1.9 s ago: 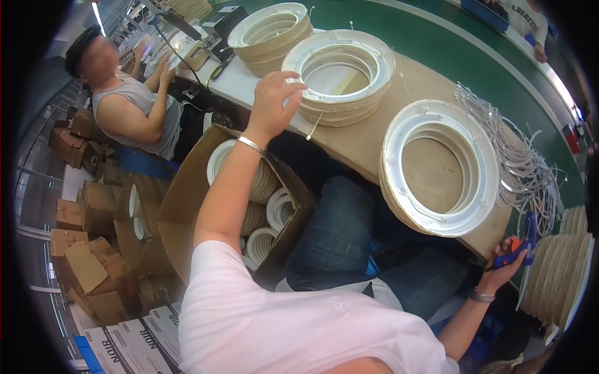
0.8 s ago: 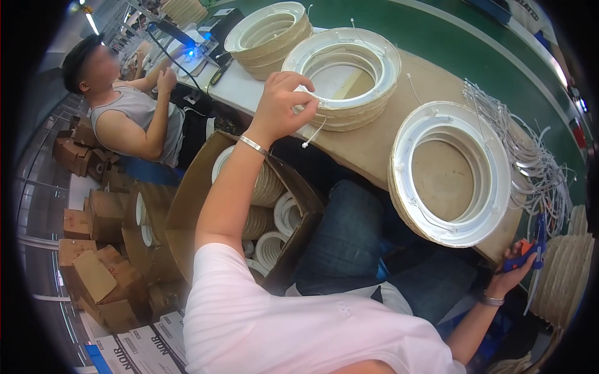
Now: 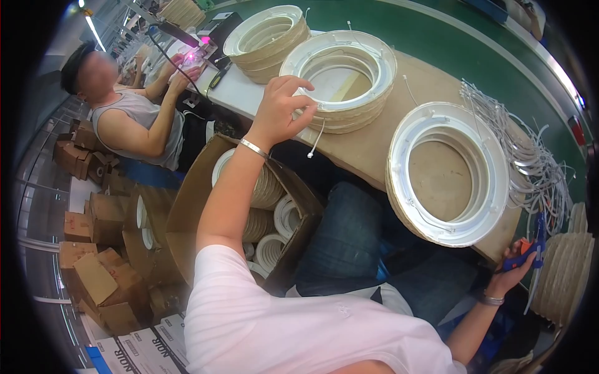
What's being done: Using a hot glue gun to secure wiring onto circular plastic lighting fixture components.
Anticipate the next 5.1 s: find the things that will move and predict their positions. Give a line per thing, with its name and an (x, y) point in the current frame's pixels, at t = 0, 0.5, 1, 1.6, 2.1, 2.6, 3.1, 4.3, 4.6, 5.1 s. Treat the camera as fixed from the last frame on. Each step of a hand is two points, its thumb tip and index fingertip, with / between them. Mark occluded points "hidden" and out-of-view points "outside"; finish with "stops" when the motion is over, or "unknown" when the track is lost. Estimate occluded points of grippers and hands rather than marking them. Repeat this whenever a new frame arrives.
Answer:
blue hot glue gun: (533, 246) (534, 246) (533, 246) (534, 246) (534, 247) (552, 238) (502, 139) (496, 137) (494, 140) (469, 146)
left hand: (312, 109)/(309, 107) (311, 118)/(312, 107) (310, 115)/(312, 106) (308, 115)/(305, 99) (309, 118)/(302, 101) (309, 112)/(302, 91) stops
right hand: (533, 254)/(527, 239) (533, 254)/(527, 239) (532, 253)/(525, 239) (532, 254)/(526, 239) (532, 254)/(527, 239) (552, 249)/(541, 231) (499, 152)/(491, 158) (488, 149)/(486, 156) (488, 153)/(486, 158) (467, 165)/(463, 163)

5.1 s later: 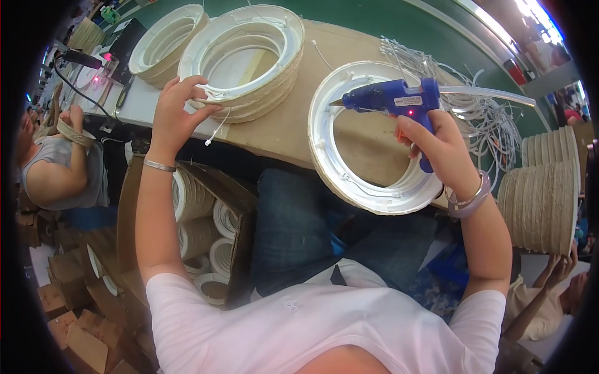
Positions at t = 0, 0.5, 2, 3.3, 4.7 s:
blue hot glue gun: (401, 103) (395, 105) (417, 173) (474, 199) (502, 180)
left hand: (216, 107)/(206, 83) (216, 106)/(206, 83) (212, 104)/(204, 82) (202, 99)/(196, 79) (198, 101)/(192, 83)
right hand: (402, 124)/(397, 123) (395, 125)/(393, 130) (421, 199)/(418, 169) (473, 221)/(472, 199) (500, 203)/(494, 181)

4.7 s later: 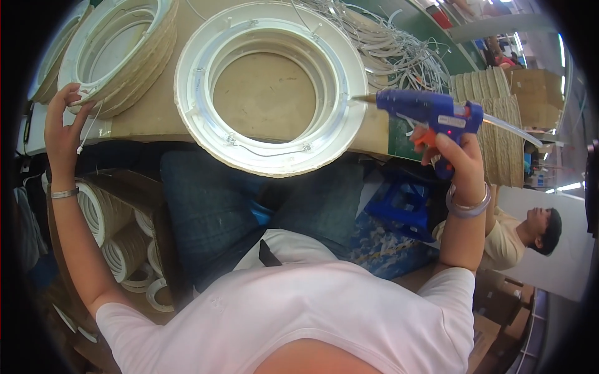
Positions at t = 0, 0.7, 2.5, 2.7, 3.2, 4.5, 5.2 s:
blue hot glue gun: (435, 114) (418, 100) (392, 48) (391, 49) (406, 54) (411, 119) (405, 118)
left hand: (83, 104)/(75, 85) (83, 104)/(76, 85) (86, 105)/(77, 86) (87, 104)/(78, 86) (91, 105)/(80, 86) (101, 106)/(89, 84) (103, 106)/(89, 88)
right hand: (438, 139)/(424, 116) (420, 118)/(413, 114) (390, 62)/(385, 73) (385, 65)/(383, 72) (407, 70)/(393, 71) (412, 123)/(395, 121) (407, 125)/(390, 122)

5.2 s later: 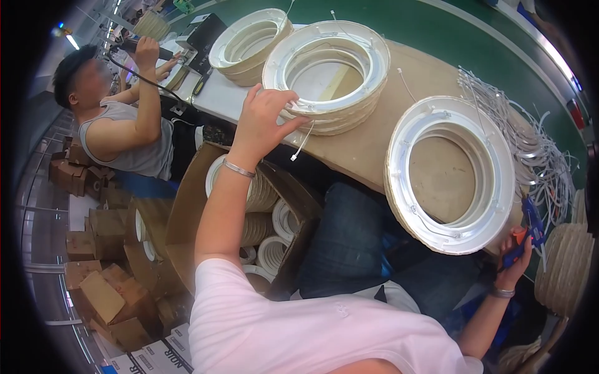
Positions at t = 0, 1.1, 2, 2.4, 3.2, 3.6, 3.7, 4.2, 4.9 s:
blue hot glue gun: (530, 229) (529, 228) (528, 229) (526, 222) (522, 215) (523, 215) (523, 215) (525, 215) (529, 215)
white ring light housing with beige rim: (450, 174) (450, 174) (450, 174) (450, 174) (392, 52) (311, 44) (316, 47) (319, 50) (322, 50)
left hand: (305, 120)/(295, 99) (297, 118)/(283, 93) (289, 116)/(277, 91) (365, 155)/(363, 138) (271, 61)/(288, 61) (245, 70)/(256, 77) (251, 71)/(261, 78) (260, 71)/(269, 79) (297, 116)/(308, 91)
right hand: (529, 236)/(518, 230) (528, 235)/(520, 222) (527, 236)/(519, 222) (525, 229)/(517, 217) (521, 223)/(511, 215) (523, 222)/(513, 213) (523, 222)/(514, 213) (524, 224)/(516, 211) (526, 225)/(520, 212)

